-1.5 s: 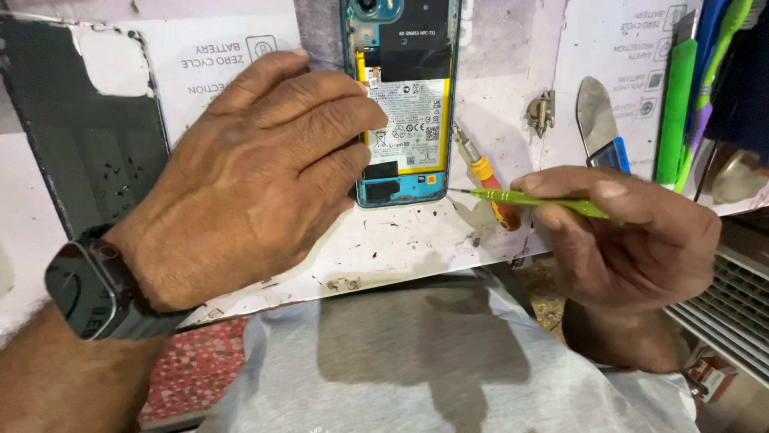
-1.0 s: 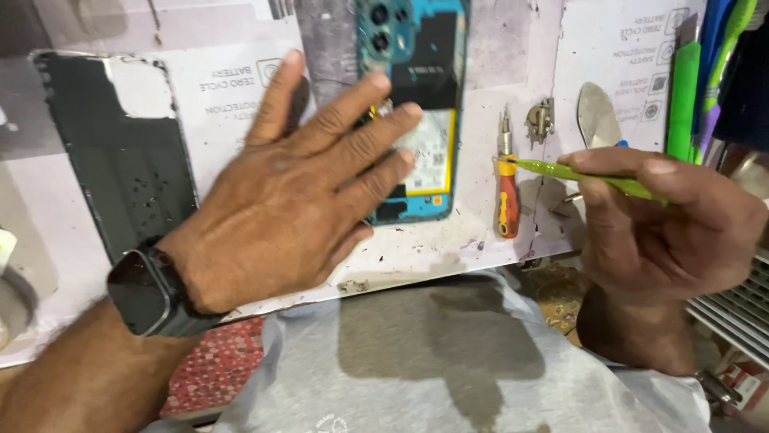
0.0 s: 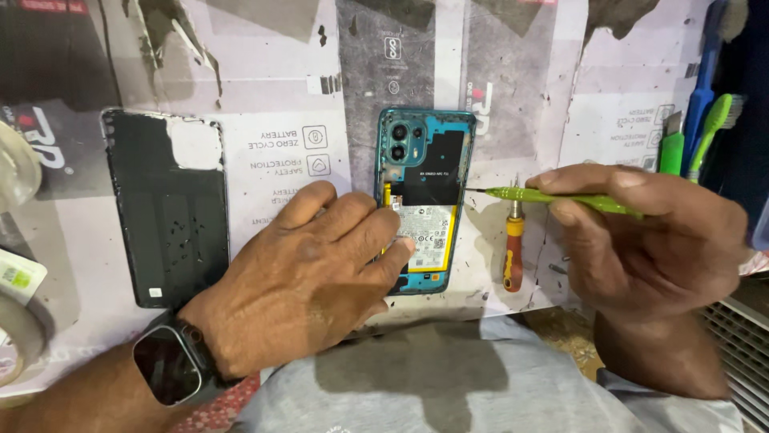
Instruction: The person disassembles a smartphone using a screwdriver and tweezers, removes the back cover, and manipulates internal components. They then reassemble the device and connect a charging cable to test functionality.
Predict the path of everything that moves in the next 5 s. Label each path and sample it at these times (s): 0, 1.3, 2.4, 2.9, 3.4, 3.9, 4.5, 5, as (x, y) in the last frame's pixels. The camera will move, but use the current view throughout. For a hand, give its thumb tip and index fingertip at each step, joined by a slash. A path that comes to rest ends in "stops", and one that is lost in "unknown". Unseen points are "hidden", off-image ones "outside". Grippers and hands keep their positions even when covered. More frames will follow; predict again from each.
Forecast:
lime green tweezers: (553, 198) (495, 206) (666, 133) (627, 124) stops
red and yellow screwdriver: (514, 238) (514, 238) (514, 238) (523, 221) (584, 268) (558, 198) (542, 189) (524, 186)
right hand: (570, 212)/(633, 176) (510, 260)/(519, 219) (670, 186)/(712, 192) (514, 271)/(547, 235) (550, 299)/(570, 250) (545, 210)/(657, 198) (524, 193)/(629, 170) (505, 198)/(543, 173)

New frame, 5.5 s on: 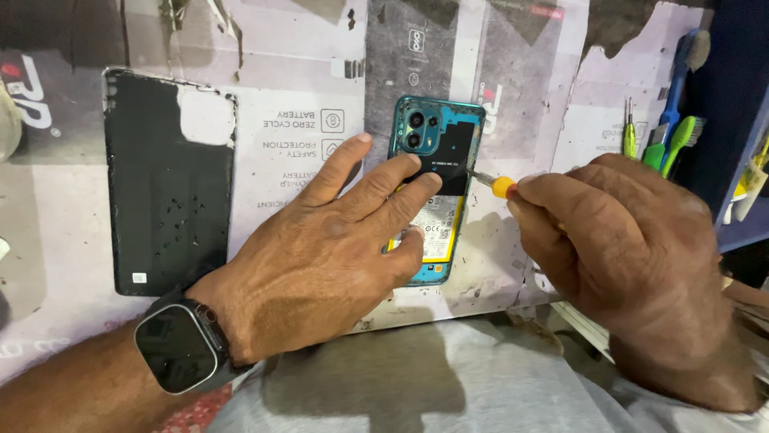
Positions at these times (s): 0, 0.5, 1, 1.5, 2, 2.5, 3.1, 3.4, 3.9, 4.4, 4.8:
red and yellow screwdriver: (512, 190) (499, 182) (479, 186) (487, 181) (492, 181) (483, 183) (502, 185) (487, 178) (512, 183) (518, 183) (511, 190)
right hand: (510, 209)/(538, 187) (505, 207)/(523, 160) (532, 236)/(473, 186) (530, 225)/(491, 176) (542, 231)/(496, 177) (514, 229)/(511, 170) (514, 210)/(518, 162) (535, 217)/(510, 173) (523, 204)/(531, 151) (527, 203)/(543, 159) (541, 237)/(501, 189)

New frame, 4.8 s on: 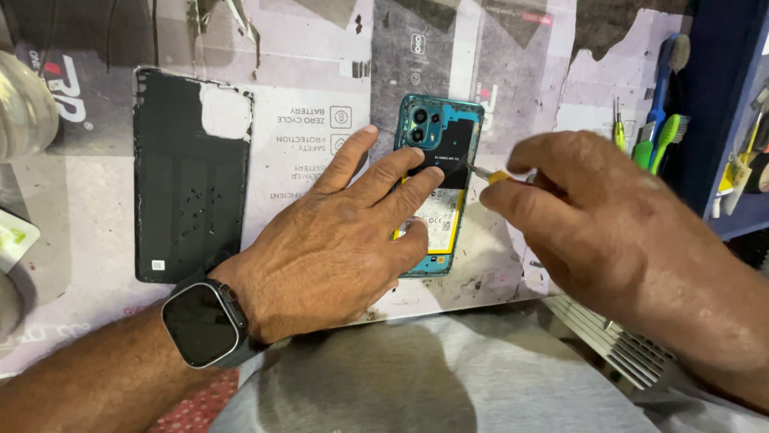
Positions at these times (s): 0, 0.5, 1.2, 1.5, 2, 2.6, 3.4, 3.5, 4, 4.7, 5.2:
red and yellow screwdriver: (505, 179) (513, 184) (525, 186) (525, 185) (527, 218) (531, 220) (554, 189) (552, 184) (509, 175) (497, 136) (521, 103)
left hand: (389, 271)/(410, 232) (389, 271)/(408, 234) (396, 274)/(413, 235) (394, 276)/(409, 234) (418, 224)/(420, 183) (215, 206)/(220, 211) (342, 228)/(326, 250) (338, 229)/(352, 219) (368, 250)/(372, 224) (368, 241)/(368, 213) (365, 234)/(382, 191)
right hand: (533, 229)/(495, 183) (539, 212)/(519, 191) (531, 220)/(526, 195) (538, 222)/(531, 199) (520, 231)/(530, 224) (531, 238)/(535, 227) (563, 198)/(587, 185) (564, 197)/(585, 176) (514, 172)/(537, 156) (506, 149)/(532, 123) (532, 122)/(563, 86)

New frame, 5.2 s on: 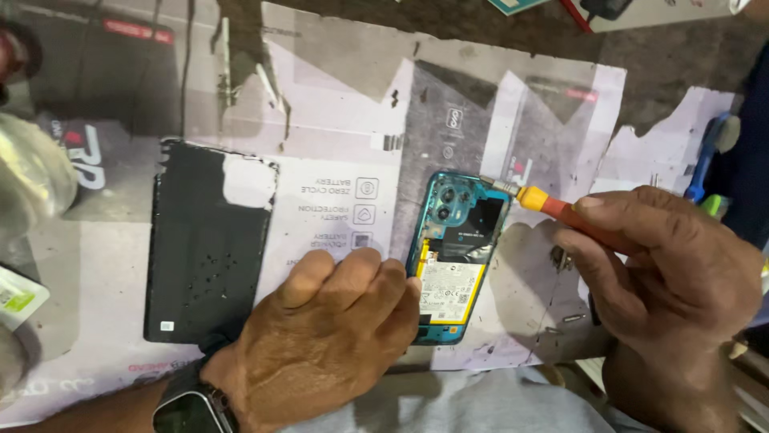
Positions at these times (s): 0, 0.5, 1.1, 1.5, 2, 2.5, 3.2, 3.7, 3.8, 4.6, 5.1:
teal smartphone with exposed battery: (457, 259) (457, 259) (457, 259) (457, 259) (457, 259) (457, 259) (457, 259) (457, 259) (457, 259) (436, 265) (422, 266)
red and yellow screwdriver: (555, 208) (608, 221) (574, 234) (586, 227) (521, 304) (570, 293) (645, 268) (591, 258) (598, 253) (634, 379) (691, 407)
left hand: (389, 326)/(408, 284) (384, 321)/(413, 279) (386, 319)/(417, 285) (386, 325)/(413, 282) (423, 327)/(399, 300) (284, 355)/(291, 348) (301, 344)/(334, 308) (389, 320)/(422, 287) (390, 321)/(422, 289) (447, 350)/(409, 250) (444, 307)/(388, 222)
right hand: (566, 227)/(600, 200) (631, 235)/(657, 214) (588, 234)/(614, 222) (608, 229)/(632, 214) (545, 322)/(555, 300) (603, 315)/(608, 298) (649, 298)/(673, 288) (603, 268)/(637, 255) (610, 259)/(638, 245) (616, 387)/(648, 389) (672, 418)/(726, 412)

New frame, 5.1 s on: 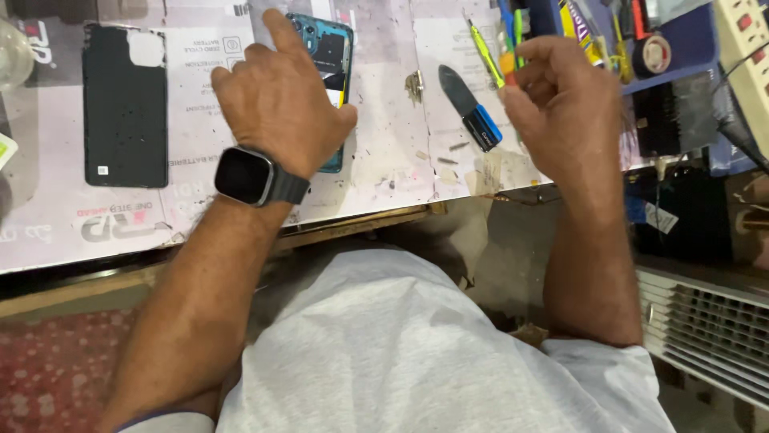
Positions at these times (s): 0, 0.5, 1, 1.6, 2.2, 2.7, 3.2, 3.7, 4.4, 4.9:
teal smartphone with exposed battery: (322, 94) (322, 87) (323, 88) (324, 79) (334, 77) (330, 84) (323, 67) (324, 75) (377, 95) (382, 75)
red and yellow screwdriver: (509, 72) (498, 141) (457, 152) (445, 57) (458, 59) outside (511, 119) (501, 93) (483, 71) (483, 71)
left hand: (346, 113)/(264, 15) (351, 112)/(284, 69) (353, 110)/(286, 66) (354, 104)/(290, 63) (369, 108)/(306, 63) (367, 114)/(298, 76) (357, 100)/(291, 56) (359, 103)/(297, 55) (372, 101)/(340, 81) (345, 80)/(379, 63)
right hand: (508, 93)/(524, 57) (479, 150)/(480, 128) (460, 162)/(461, 149) (429, 72)/(440, 72) (435, 77)/(439, 66) (726, 109)/(754, 103) (497, 136)/(503, 116) (491, 99)/(503, 84) (398, 125)/(388, 96) (413, 111)/(400, 85)

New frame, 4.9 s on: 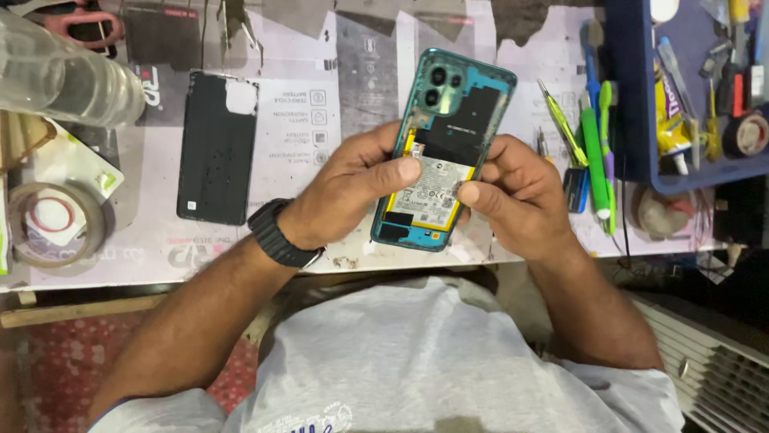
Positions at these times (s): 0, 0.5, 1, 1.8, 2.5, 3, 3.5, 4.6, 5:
teal smartphone with exposed battery: (443, 150) (437, 125) (428, 119) (433, 126) (439, 132) (442, 130) (440, 135) (440, 148) (441, 157)
left hand: (409, 168)/(443, 148) (389, 112)/(442, 124) (373, 93)/(446, 119) (377, 97)/(452, 136) (388, 95)/(462, 135) (394, 98)/(466, 136) (391, 98)/(463, 143) (398, 110)/(466, 164) (409, 118)/(467, 176)
right hand: (470, 193)/(461, 165) (457, 168)/(464, 150) (467, 130)/(465, 98) (484, 136)/(476, 103) (510, 109)/(488, 90) (516, 98)/(496, 90) (492, 102)/(497, 93) (503, 89)/(487, 100) (492, 87)/(484, 99)

